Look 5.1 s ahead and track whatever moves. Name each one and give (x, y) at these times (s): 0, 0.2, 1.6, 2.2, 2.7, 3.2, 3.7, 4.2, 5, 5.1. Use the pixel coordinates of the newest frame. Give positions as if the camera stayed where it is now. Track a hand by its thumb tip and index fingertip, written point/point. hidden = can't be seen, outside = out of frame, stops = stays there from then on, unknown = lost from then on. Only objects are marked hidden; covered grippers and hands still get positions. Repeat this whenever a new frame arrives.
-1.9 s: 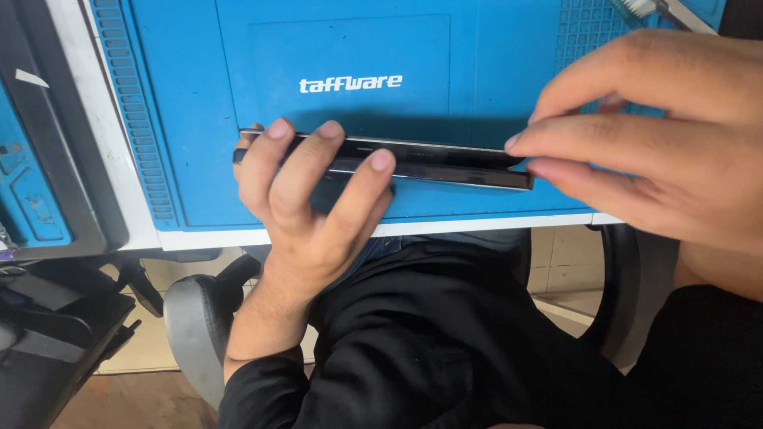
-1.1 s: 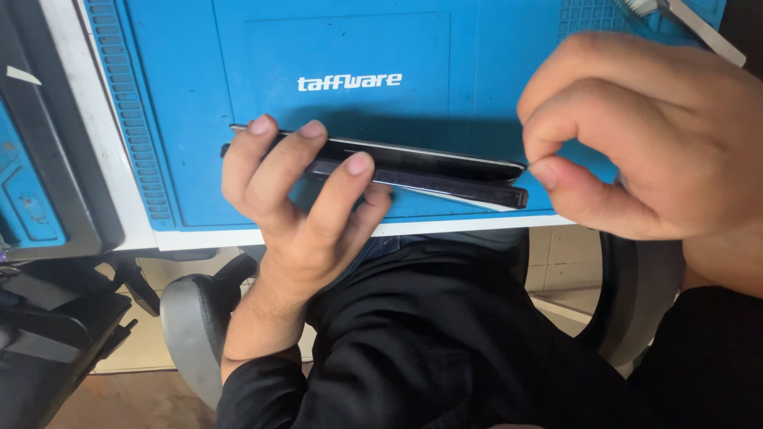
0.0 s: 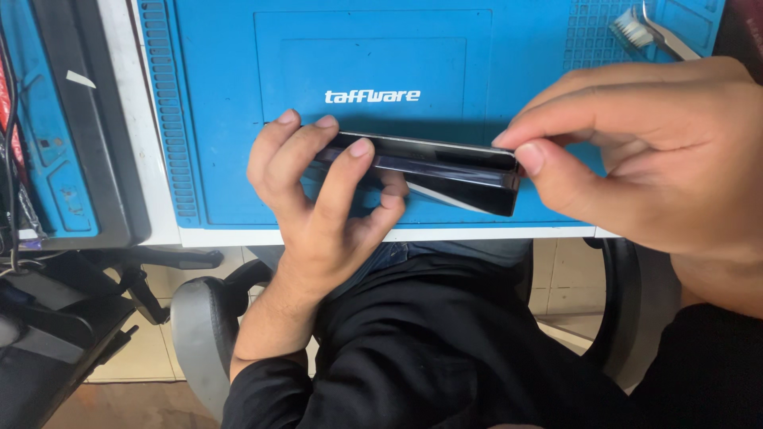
black smartphone with loose screen: (393, 169) (395, 165) (420, 188) (416, 172) (415, 173) (416, 170) (416, 169) (415, 172) (417, 175) (412, 182)
left hand: (384, 172)/(366, 150) (380, 168)/(367, 147) (408, 186)/(344, 152) (409, 181)/(338, 149) (407, 181)/(336, 152) (409, 181)/(337, 152) (409, 181)/(338, 152) (405, 179)/(338, 154) (403, 177)/(343, 155) unknown
right hand: (524, 141)/(513, 131) (520, 138)/(513, 126) (526, 133)/(507, 129) (489, 116)/(477, 97) (498, 127)/(467, 108) (491, 124)/(467, 103) (489, 120)/(467, 103) (478, 117)/(468, 104) (489, 120)/(474, 110) (494, 115)/(475, 108)

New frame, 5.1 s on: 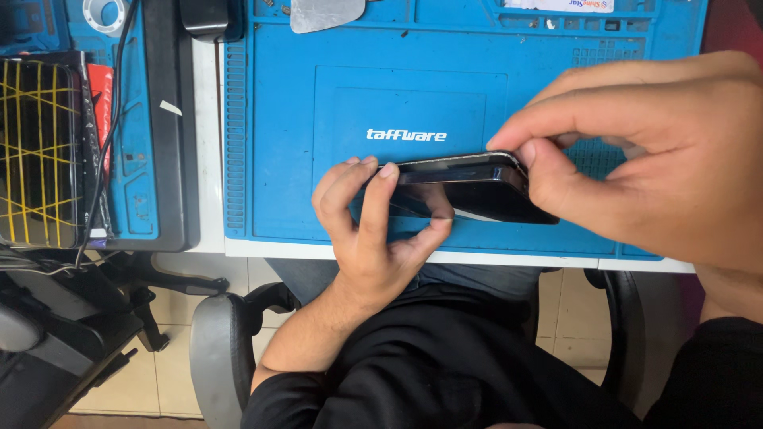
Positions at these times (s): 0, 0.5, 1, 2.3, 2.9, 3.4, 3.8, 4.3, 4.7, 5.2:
black smartphone with loose screen: (453, 189) (454, 188) (460, 188) (462, 195) (457, 197) (455, 194) (454, 193) (455, 196) (456, 178) (462, 177)
right hand: (522, 138)/(507, 132) (529, 161)/(502, 135) (523, 145)/(538, 140) (525, 144)/(514, 134) (530, 152)/(513, 142) (529, 163)/(510, 142) (527, 156)/(515, 141) (532, 155)/(513, 144) (515, 126)/(499, 116) (513, 108)/(491, 101)

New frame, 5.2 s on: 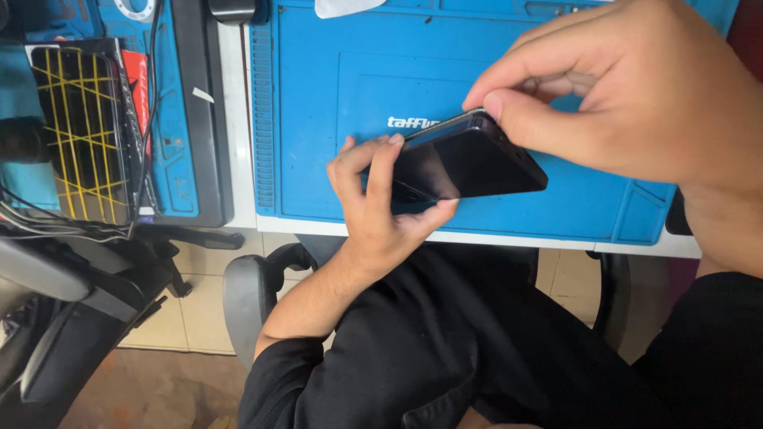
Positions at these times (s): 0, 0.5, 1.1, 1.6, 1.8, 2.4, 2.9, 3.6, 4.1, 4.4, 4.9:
black smartphone with loose screen: (458, 162) (464, 162) (429, 169) (435, 162) (437, 162) (435, 160) (449, 163) (438, 163) (437, 167) (436, 171) (442, 194)
left hand: (454, 196)/(398, 140) (458, 193)/(398, 147) (478, 190)/(393, 144) (480, 198)/(393, 140) (482, 197)/(395, 139) (483, 196)/(397, 134) (485, 190)/(402, 139) (486, 195)/(404, 140) (488, 198)/(403, 144) (488, 201)/(404, 150) (479, 227)/(394, 163)
right hand: (501, 106)/(484, 98) (494, 115)/(479, 109) (438, 122)/(415, 117) (429, 107)/(427, 101) (419, 115)/(415, 113) (443, 113)/(419, 111) (436, 101)/(436, 99) (451, 121)/(429, 118) (432, 120)/(426, 119) (460, 127)/(434, 129) (504, 218)/(399, 166)

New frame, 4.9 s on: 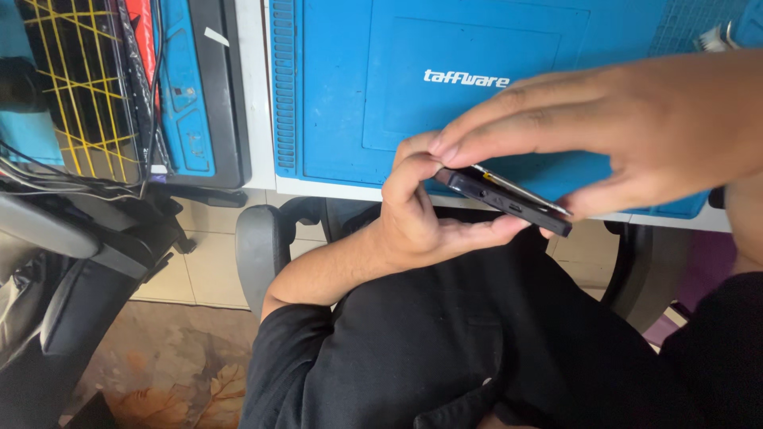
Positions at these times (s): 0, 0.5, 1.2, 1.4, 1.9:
black smartphone with loose screen: (491, 194) (485, 205) (483, 204) (473, 223) (474, 217)
left hand: (522, 225)/(440, 157) (468, 219)/(435, 175) (445, 207)/(440, 187) (426, 206)/(431, 207) (423, 218)/(424, 218)
right hand: (561, 226)/(450, 165) (562, 206)/(448, 189) (545, 213)/(483, 143) (515, 205)/(430, 137) (502, 188)/(405, 163)

